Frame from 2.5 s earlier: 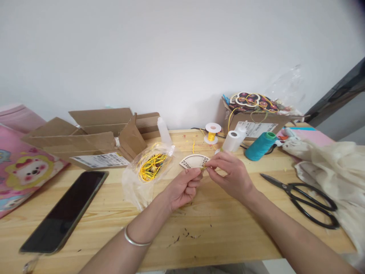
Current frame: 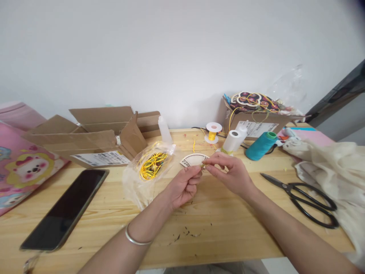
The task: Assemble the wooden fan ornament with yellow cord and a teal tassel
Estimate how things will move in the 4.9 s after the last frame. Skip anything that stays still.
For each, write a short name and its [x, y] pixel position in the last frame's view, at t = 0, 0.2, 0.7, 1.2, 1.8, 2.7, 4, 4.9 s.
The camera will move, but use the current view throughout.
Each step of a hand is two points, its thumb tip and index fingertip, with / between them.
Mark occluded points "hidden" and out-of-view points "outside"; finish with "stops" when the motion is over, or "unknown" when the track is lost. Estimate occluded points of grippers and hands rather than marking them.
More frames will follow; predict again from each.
teal thread tassel: [201, 167] [202, 168] [202, 168] [201, 166] [200, 167] [190, 169] stops
right hand: [208, 166]/[201, 163] [209, 165]/[204, 166] [211, 164]/[208, 167] [211, 163]/[209, 167] [216, 155]/[211, 160] [208, 164]/[205, 165] [208, 167]/[204, 168] [209, 161]/[211, 167]

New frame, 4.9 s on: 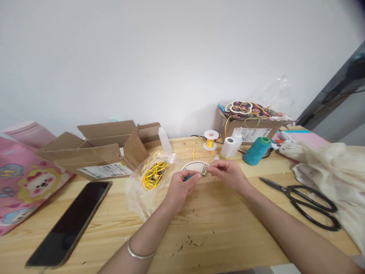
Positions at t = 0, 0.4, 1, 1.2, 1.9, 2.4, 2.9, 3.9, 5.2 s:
thin gold thread: [208, 172] [208, 170] [211, 177] [214, 177] [206, 175] [204, 178] [204, 177] [205, 181] [208, 182]
left hand: [201, 174]/[200, 176] [201, 173]/[200, 176] [199, 173]/[200, 175] [198, 171]/[198, 173] [203, 176]/[201, 178] [201, 176]/[199, 177] [202, 176]/[199, 178] [205, 180]/[203, 179] [204, 185]/[201, 183]
right hand: [207, 168]/[210, 174] [210, 166]/[209, 169] [212, 171]/[213, 171] [213, 172]/[213, 175] [208, 174]/[210, 178] [205, 182]/[206, 182] [203, 175]/[205, 180] [206, 183]/[206, 181] [214, 180]/[211, 180]

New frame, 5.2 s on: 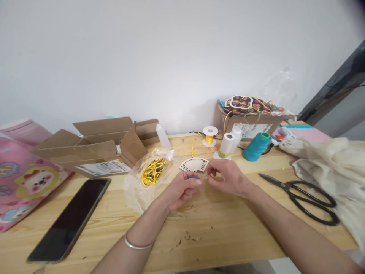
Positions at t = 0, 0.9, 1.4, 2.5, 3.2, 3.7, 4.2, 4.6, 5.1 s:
teal thread tassel: [194, 177] [199, 174] [200, 177] [195, 168] [194, 173] [193, 172] [192, 174] [190, 173] [200, 173]
thin gold thread: [206, 179] [209, 174] [208, 172] [199, 169] [197, 180] [201, 172] [199, 172] [200, 170] [205, 168]
left hand: [202, 181]/[199, 180] [198, 173]/[205, 180] [200, 175]/[205, 181] [196, 167]/[201, 170] [196, 171]/[197, 174] [191, 166]/[194, 168] [191, 169]/[191, 173] [187, 162]/[198, 168] [199, 171]/[204, 174]
right hand: [212, 177]/[210, 176] [215, 160]/[221, 162] [214, 156]/[216, 157] [199, 172]/[197, 172] [202, 187]/[204, 194] [205, 173]/[203, 179] [204, 173]/[199, 178] [204, 169]/[200, 174] [205, 166]/[204, 170]

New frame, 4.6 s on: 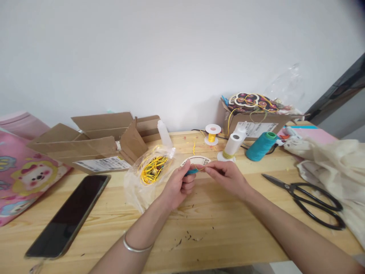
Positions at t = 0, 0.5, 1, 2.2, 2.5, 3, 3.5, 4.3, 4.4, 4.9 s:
teal thread tassel: [192, 172] [202, 172] [197, 169] [201, 172] [197, 169] [199, 169] [198, 170] [197, 168] [198, 168] [192, 187]
left hand: [189, 161]/[201, 167] [201, 170]/[206, 173] [197, 166]/[200, 172] [200, 169]/[205, 174] [195, 165]/[200, 167] [198, 165]/[204, 171] [199, 167]/[200, 176] [195, 164]/[201, 164] [195, 164]/[203, 165] [200, 168]/[206, 171]
right hand: [207, 168]/[202, 173] [208, 165]/[206, 170] [209, 163]/[207, 166] [211, 164]/[210, 163] [206, 171]/[204, 171] [208, 169]/[205, 169] [206, 172]/[201, 169] stops

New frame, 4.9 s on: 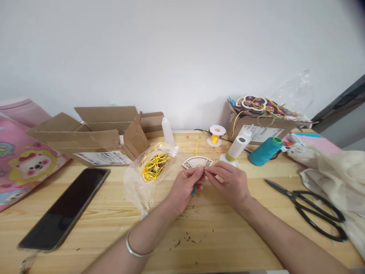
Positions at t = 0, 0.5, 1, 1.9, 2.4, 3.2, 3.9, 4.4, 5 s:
right hand: [209, 171]/[204, 171] [209, 172]/[202, 168] [209, 169]/[206, 169] [217, 165]/[223, 168] [207, 172]/[205, 173] [209, 172]/[201, 166] [213, 176]/[204, 167] [213, 177]/[203, 169] [208, 174]/[204, 172]

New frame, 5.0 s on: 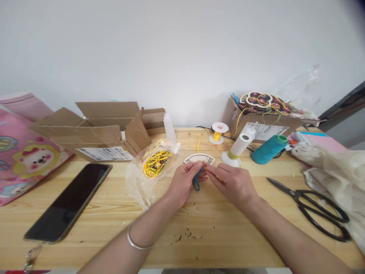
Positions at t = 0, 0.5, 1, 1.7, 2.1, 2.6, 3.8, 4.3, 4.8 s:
teal thread tassel: [197, 179] [198, 180] [197, 184] [198, 184] [197, 185] [196, 187] [203, 174] [204, 173] [197, 174]
thin gold thread: [205, 167] [204, 169] [206, 171] [208, 171] [207, 172] [208, 173] [210, 173] [211, 171] [214, 170]
left hand: [204, 163]/[208, 164] [204, 165]/[210, 166] [207, 167]/[212, 171] [209, 170]/[215, 173] [209, 171]/[214, 173] [208, 173]/[214, 177] [214, 179]/[216, 168] [211, 175]/[215, 172] [208, 173]/[209, 179]
right hand: [210, 171]/[206, 169] [208, 173]/[205, 173] [210, 171]/[207, 172] [211, 171]/[209, 174] [211, 172]/[211, 176] [209, 173]/[206, 164] [211, 173]/[211, 175] [212, 171]/[211, 173] [217, 160]/[210, 164]

